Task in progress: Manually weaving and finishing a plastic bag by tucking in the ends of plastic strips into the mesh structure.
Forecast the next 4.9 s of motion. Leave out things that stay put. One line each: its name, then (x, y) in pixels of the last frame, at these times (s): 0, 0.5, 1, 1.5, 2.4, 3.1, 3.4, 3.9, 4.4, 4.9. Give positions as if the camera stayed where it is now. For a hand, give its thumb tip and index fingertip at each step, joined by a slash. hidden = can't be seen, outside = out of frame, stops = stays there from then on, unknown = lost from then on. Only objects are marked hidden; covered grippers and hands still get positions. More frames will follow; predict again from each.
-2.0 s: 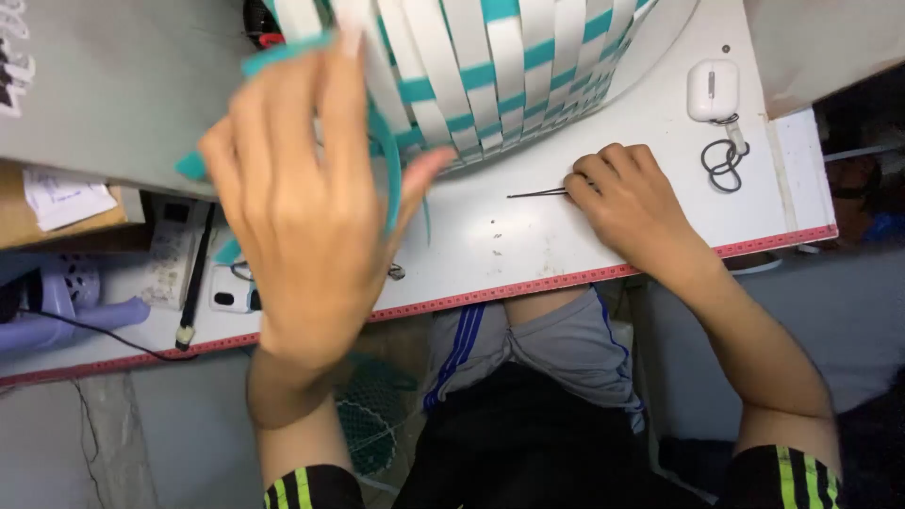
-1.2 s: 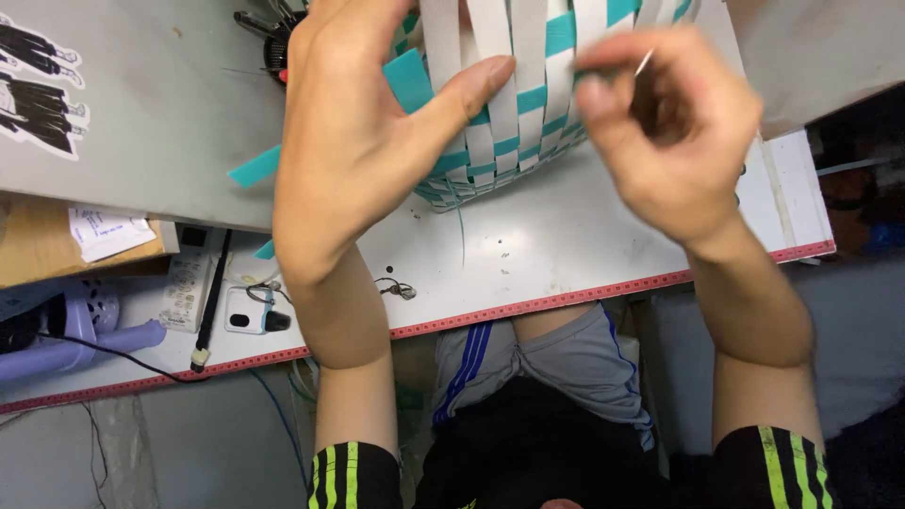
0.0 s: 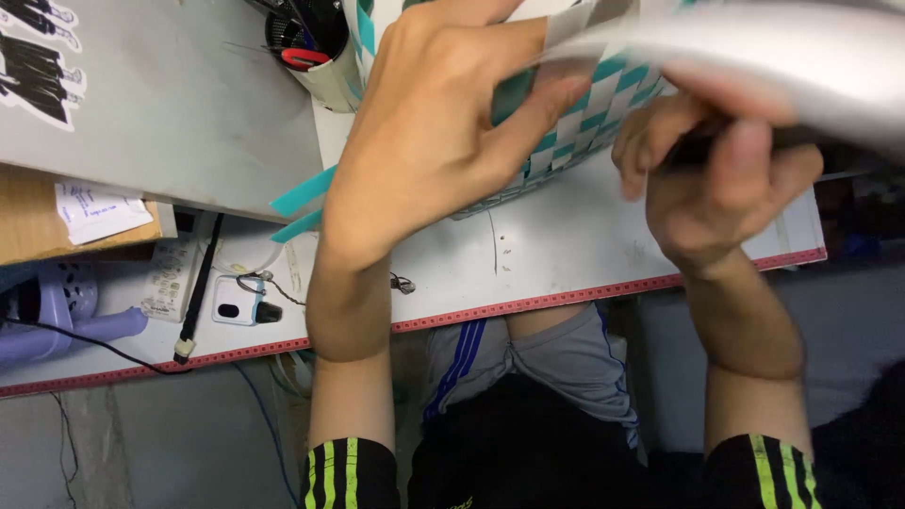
teal and white woven plastic bag: (544, 92) (539, 94) (523, 92) (530, 83) (535, 64) (526, 69) (517, 71) (500, 74) (500, 69) (509, 70)
black tweezers: (700, 147) (587, 261) (581, 278) (552, 285) (575, 305) (518, 301) (498, 275) (521, 258) (520, 250) (529, 250)
left hand: (543, 80)/(535, 92) (559, 75)/(532, 97) (544, 83)/(527, 100) (515, 111)/(524, 114) (519, 133)/(519, 134) (517, 110)/(531, 104) (540, 88)/(535, 91) (563, 80)/(515, 97) (564, 86)/(520, 101) (567, 86)/(515, 108)
right hand: (730, 149)/(692, 66) (534, 248)/(548, 206) (532, 262)/(546, 212) (501, 249)/(525, 210) (527, 271)/(540, 221) (495, 275)/(502, 262) (492, 242)/(494, 244) (511, 211)/(521, 227) (516, 217)/(530, 239) (536, 206)/(536, 233)

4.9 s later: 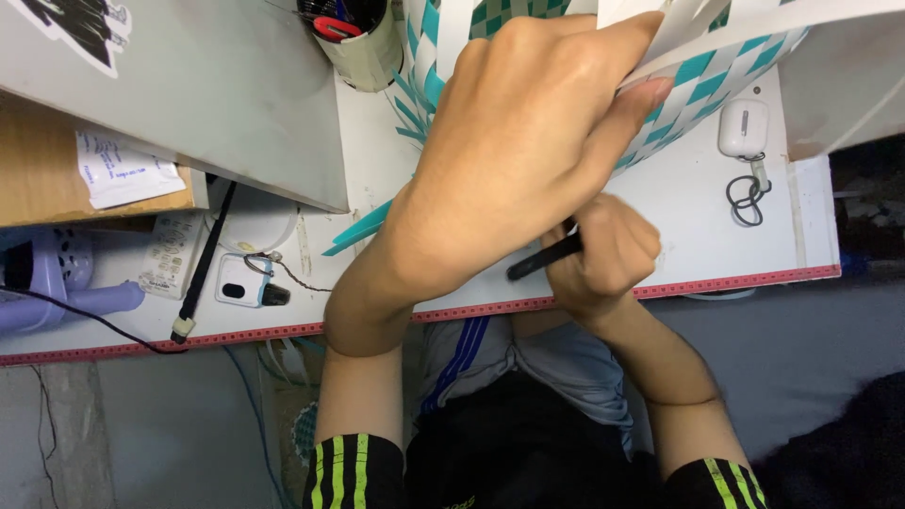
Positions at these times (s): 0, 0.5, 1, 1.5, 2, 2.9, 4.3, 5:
teal and white woven plastic bag: (594, 54) (595, 57) (599, 57) (610, 57) (608, 57) (614, 57) (621, 23) (615, 38)
black tweezers: (563, 249) (571, 264) (662, 334) (642, 275) (631, 287) (651, 283) hidden hidden
left hand: (657, 76)/(594, 95) (643, 68)/(595, 79) (669, 74)/(584, 95) (638, 95)/(627, 90) (612, 101)/(670, 86) (620, 104)/(679, 87) (673, 102)/(698, 82) (679, 102)/(622, 107)
right hand: (577, 204)/(572, 232) (555, 200)/(568, 209) (661, 332)/(598, 251) (575, 233)/(604, 209) (567, 227)/(581, 210) (608, 232)/(622, 218) unknown

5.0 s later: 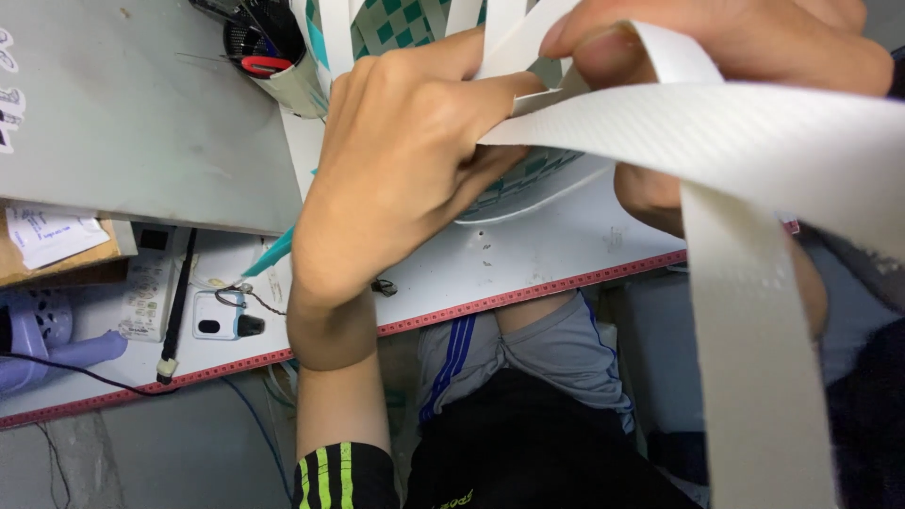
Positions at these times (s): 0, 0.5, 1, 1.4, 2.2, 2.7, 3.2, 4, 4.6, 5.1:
teal and white woven plastic bag: (481, 68) (506, 77) (507, 73) (507, 75) (524, 65) (530, 70) (526, 75) (528, 69) (536, 67) (542, 74)
black tweezers: hidden hidden (622, 276) (596, 279) (613, 259) (612, 266) (597, 296) hidden hidden (711, 258)
left hand: (551, 117)/(504, 127) (496, 133)/(533, 139) (484, 145)/(531, 132) (482, 156)/(521, 145) (494, 152)/(549, 137) (499, 158)/(547, 142) (499, 164)/(516, 154) (503, 159)/(564, 149) (491, 157)/(560, 146) (489, 159)/(551, 157)

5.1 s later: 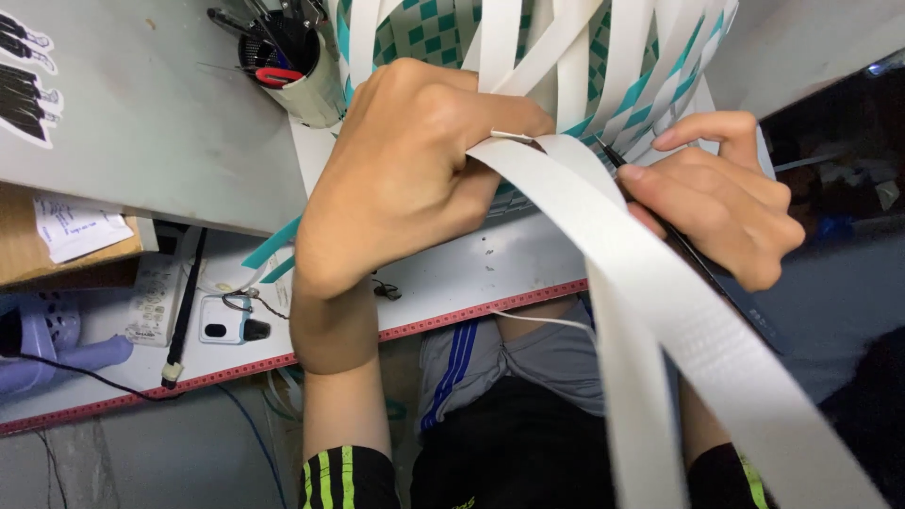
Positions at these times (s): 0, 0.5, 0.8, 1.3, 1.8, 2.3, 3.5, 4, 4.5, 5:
teal and white woven plastic bag: (526, 78) (514, 75) (513, 76) (505, 80) (510, 84) (516, 85) (500, 81) (508, 86) (519, 84) (505, 97)
black tweezers: (686, 247) (647, 273) (619, 282) (548, 305) (559, 314) (550, 307) (611, 291) (605, 288) (631, 297) (663, 308)
left hand: (478, 158)/(536, 156) (473, 143)/(462, 167) (474, 145)/(454, 165) (467, 160)/(461, 164) (468, 170)/(489, 168) (466, 170)/(461, 176) (451, 174)/(467, 186) (452, 181)/(458, 187) (451, 179)/(502, 177) (475, 158)/(486, 171)
right hand: (627, 197)/(619, 176) (576, 209)/(623, 140) (556, 244)/(585, 185) (475, 247)/(493, 222) (485, 256)/(497, 227) (486, 260)/(490, 227) (533, 241)/(561, 226) (531, 244)/(553, 185) (518, 257)/(549, 222) (571, 270)/(579, 230)

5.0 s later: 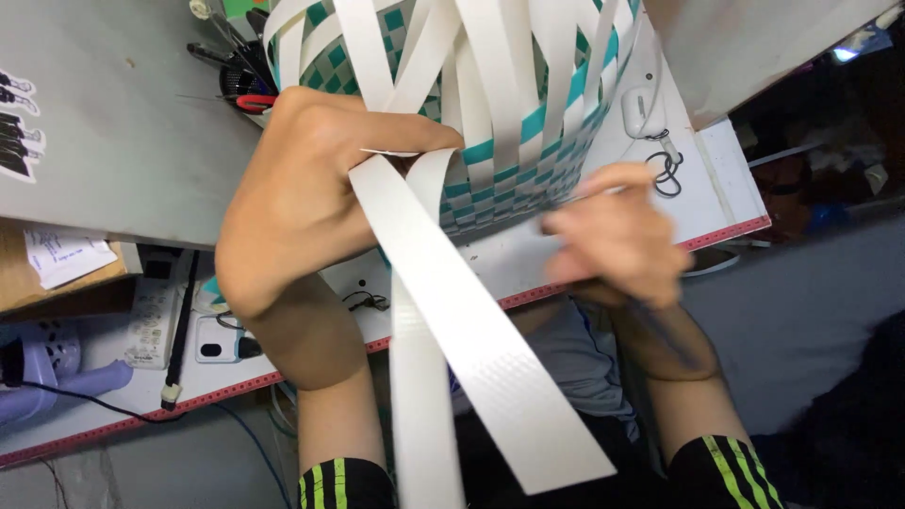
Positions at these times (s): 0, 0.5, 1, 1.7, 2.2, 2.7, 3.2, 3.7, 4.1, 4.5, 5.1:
teal and white woven plastic bag: (460, 106) (458, 111) (463, 100) (449, 106) (450, 103) (447, 108) (452, 106) (464, 103) (476, 94) (466, 103) (460, 96)
black tweezers: (629, 297) (707, 190) (670, 206) (633, 235) (628, 222) (581, 250) (634, 258) (730, 144) (703, 166) (733, 160) (549, 213)
left hand: (436, 165)/(450, 176) (411, 167)/(448, 173) (410, 155)/(443, 170) (428, 157)/(456, 147) (396, 171)/(391, 201) (435, 145)/(448, 160) (415, 137)/(398, 194) (406, 132)/(417, 177) (393, 140)/(397, 178) (394, 134)/(383, 183) (408, 158)/(414, 170)
right hand: (542, 266)/(547, 228) (636, 182)/(624, 142) (610, 184)/(609, 154) (549, 210)/(558, 165) (548, 207)/(544, 161) (534, 199)/(520, 178) (575, 241)/(590, 204) (658, 135)/(645, 98) (640, 137)/(636, 112) (662, 149)/(647, 111) (489, 208)/(467, 168)

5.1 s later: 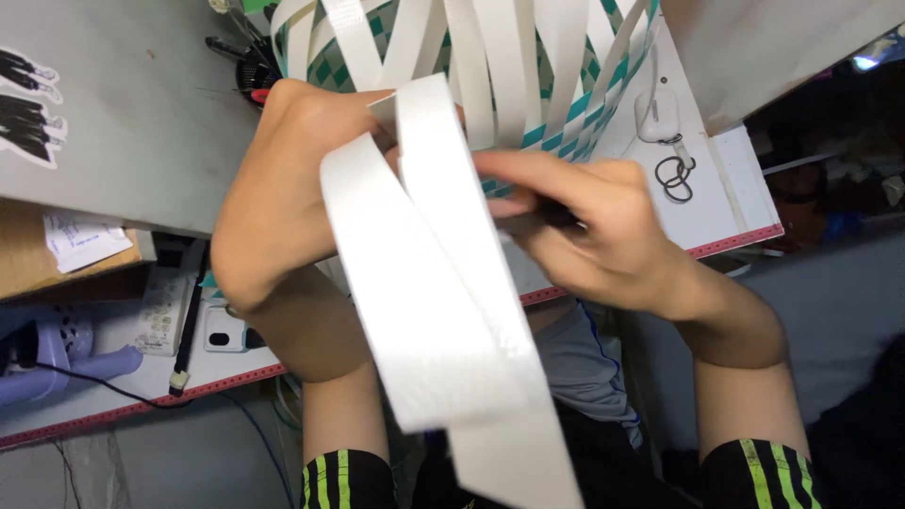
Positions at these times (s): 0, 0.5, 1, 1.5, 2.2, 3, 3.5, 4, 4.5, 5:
teal and white woven plastic bag: (474, 96) (452, 88) (437, 108) (443, 116) (453, 116) (444, 111) (443, 117) (434, 128) (439, 128) (436, 136)
black tweezers: (559, 215) (521, 179) (511, 184) hidden hidden (524, 248) (530, 221) (537, 203) (548, 151) (579, 172)
left hand: (420, 157)/(425, 168) (395, 140)/(346, 163) (428, 182)/(458, 130) (383, 172)/(456, 93) (400, 179)/(467, 108) (443, 168)/(436, 36) (424, 136)/(385, 30) (414, 121)/outside (427, 126)/outside (414, 120)/(381, 129)
right hand: (499, 209)/(478, 169) (453, 194)/(454, 127) (441, 186)/(446, 180) (480, 235)/(497, 235) (473, 226)/(490, 207) (567, 149)/(560, 147) (473, 153)/(493, 106) (473, 144)/(503, 103) (466, 98)/(490, 68) (494, 121)/(550, 68)

